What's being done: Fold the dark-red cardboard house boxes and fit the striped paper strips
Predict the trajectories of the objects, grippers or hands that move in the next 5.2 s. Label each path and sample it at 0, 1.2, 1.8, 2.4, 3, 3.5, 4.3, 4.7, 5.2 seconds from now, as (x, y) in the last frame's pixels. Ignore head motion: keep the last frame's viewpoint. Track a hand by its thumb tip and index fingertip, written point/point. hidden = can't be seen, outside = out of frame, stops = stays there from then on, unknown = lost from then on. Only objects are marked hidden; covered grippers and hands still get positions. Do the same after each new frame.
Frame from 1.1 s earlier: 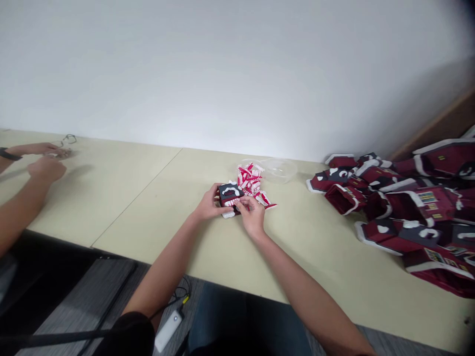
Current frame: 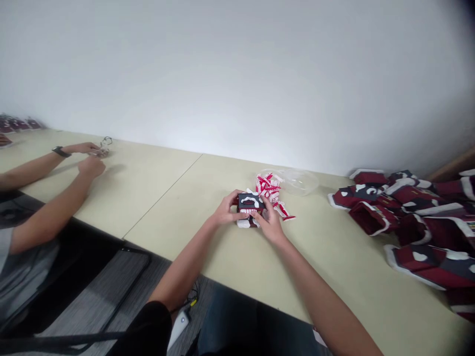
dark-red cardboard house: (249, 209) (244, 226) (239, 237) (237, 231) (142, 190) (137, 187) stops
dark-red cardboard house: (351, 197) (351, 197) (351, 197) (351, 197) (351, 197) (351, 197) (289, 199) (231, 203) (221, 195)
red-and-white striped paper strip: (249, 212) (243, 243) (236, 260) (234, 245) hidden hidden hidden hidden hidden
left hand: (251, 217)/(249, 198) (237, 254)/(235, 206) (231, 271)/(223, 218) (234, 254)/(228, 204) (151, 188)/(131, 186) (195, 174)/(162, 166) (252, 207)/(244, 185) (230, 200)/(233, 186) (225, 191)/(218, 185)
right hand: (252, 211)/(258, 197) (239, 250)/(267, 202) (245, 261)/(278, 203) (247, 242)/(269, 198) (312, 234)/(317, 221) (366, 222)/(371, 215) (294, 196)/(303, 180) (236, 201)/(234, 180) (247, 200)/(245, 201)

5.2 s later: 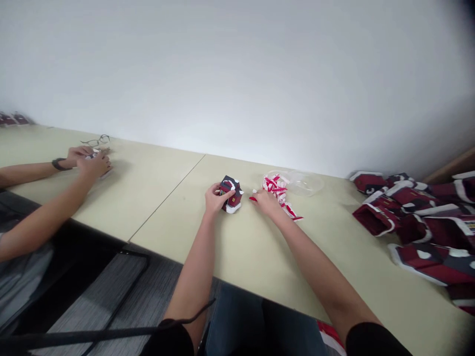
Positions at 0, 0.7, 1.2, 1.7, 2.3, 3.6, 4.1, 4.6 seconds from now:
dark-red cardboard house: (230, 195) (243, 200) (256, 207) (256, 207) (260, 208) (231, 198) (152, 184) (121, 167)
red-and-white striped paper strip: (254, 200) (268, 204) (256, 204) (257, 204) (259, 204) (226, 194) (189, 188) (154, 183)
left hand: (235, 191)/(227, 185) (243, 207)/(236, 187) (257, 213)/(250, 197) (259, 213)/(251, 198) (260, 212)/(251, 197) (224, 194)/(216, 186) (157, 185)/(138, 183) unknown
right hand: (255, 200)/(253, 202) (272, 208)/(270, 203) (259, 205)/(254, 203) (261, 206)/(255, 205) (262, 207)/(254, 207) (274, 217)/(270, 211) (395, 244)/(392, 238) (388, 220)/(391, 218)

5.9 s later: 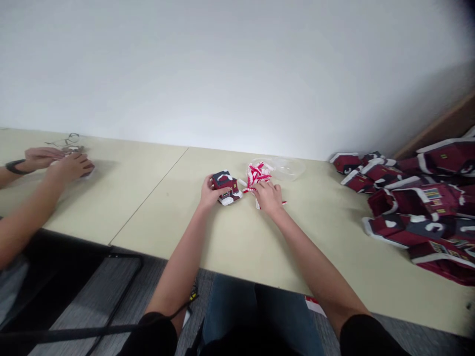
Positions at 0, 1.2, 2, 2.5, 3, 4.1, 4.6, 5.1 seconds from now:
dark-red cardboard house: (225, 188) (241, 192) (160, 181) (115, 182) stops
dark-red cardboard house: (402, 230) (402, 230) (402, 230) (402, 230) hidden (235, 199) (220, 189) (223, 193)
red-and-white striped paper strip: (249, 189) (241, 195) hidden hidden hidden hidden hidden hidden
left hand: (231, 188)/(219, 176) (242, 199)/(235, 180) (169, 181)/(149, 172) unknown
right hand: (254, 190)/(253, 190) (240, 191)/(243, 193) (306, 215)/(303, 209) unknown

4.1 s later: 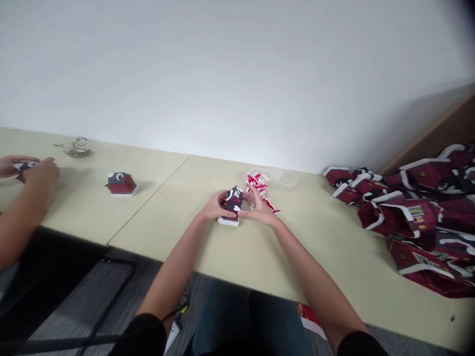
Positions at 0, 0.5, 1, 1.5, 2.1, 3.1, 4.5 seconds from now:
dark-red cardboard house: (232, 206) (218, 195) (221, 200) (232, 200) (235, 202) (235, 203) (257, 203)
red-and-white striped paper strip: hidden hidden (247, 207) (251, 205) (238, 200) (236, 202) (253, 220)
left hand: (235, 215)/(234, 194) (225, 203)/(211, 184) (222, 204)/(217, 186) (232, 207)/(228, 191) (237, 209)/(234, 193) (236, 208)/(234, 194) (258, 230)/(250, 185)
right hand: (239, 209)/(245, 185) (238, 195)/(235, 193) (249, 208)/(247, 204) (248, 207)/(247, 201) (240, 203)/(234, 201) (242, 204)/(241, 195) (261, 225)/(275, 189)

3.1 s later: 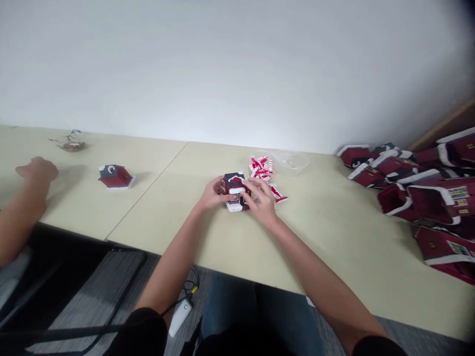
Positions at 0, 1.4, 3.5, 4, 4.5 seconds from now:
dark-red cardboard house: (235, 192) (259, 207) (118, 184) stops
red-and-white striped paper strip: (237, 191) (254, 223) (121, 182) stops
left hand: (236, 198)/(234, 182) (258, 230)/(245, 174) (102, 281)/(89, 256) (202, 206)/(196, 194) (262, 194)/(263, 188)
right hand: (243, 193)/(241, 183) (262, 224)/(280, 177) (61, 281)/(20, 258) (446, 252)/outside (431, 247)/outside

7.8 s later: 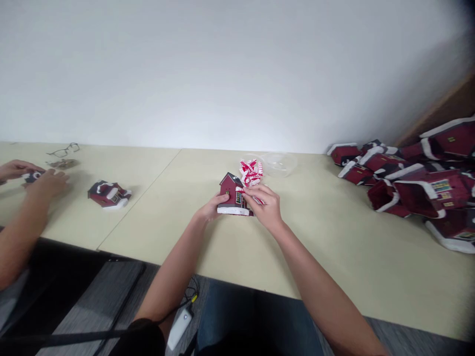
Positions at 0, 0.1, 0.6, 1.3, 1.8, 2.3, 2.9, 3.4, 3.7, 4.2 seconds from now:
dark-red cardboard house: (234, 196) (232, 195) (230, 196) (113, 217) (96, 203) (113, 186) stops
dark-red cardboard house: (429, 195) (429, 195) (429, 195) (429, 195) (429, 195) (431, 189) (333, 176) (213, 190) (217, 192) (218, 191)
left hand: (228, 195)/(237, 193) (229, 196)/(237, 194) (224, 194)/(234, 194) (126, 219)/(98, 224) (120, 202)/(86, 206) (163, 189)/(138, 177) (243, 192)/(245, 182) (218, 183)/(212, 179) (221, 188)/(214, 177) (220, 184)/(215, 180)
right hand: (244, 193)/(240, 191) (244, 194)/(239, 193) (245, 195)/(234, 191) (256, 187)/(261, 169) (315, 188)/(324, 176) (410, 202)/(435, 192) (335, 198)/(329, 198) (259, 197)/(256, 187) (275, 200)/(269, 199) (256, 196)/(253, 196)

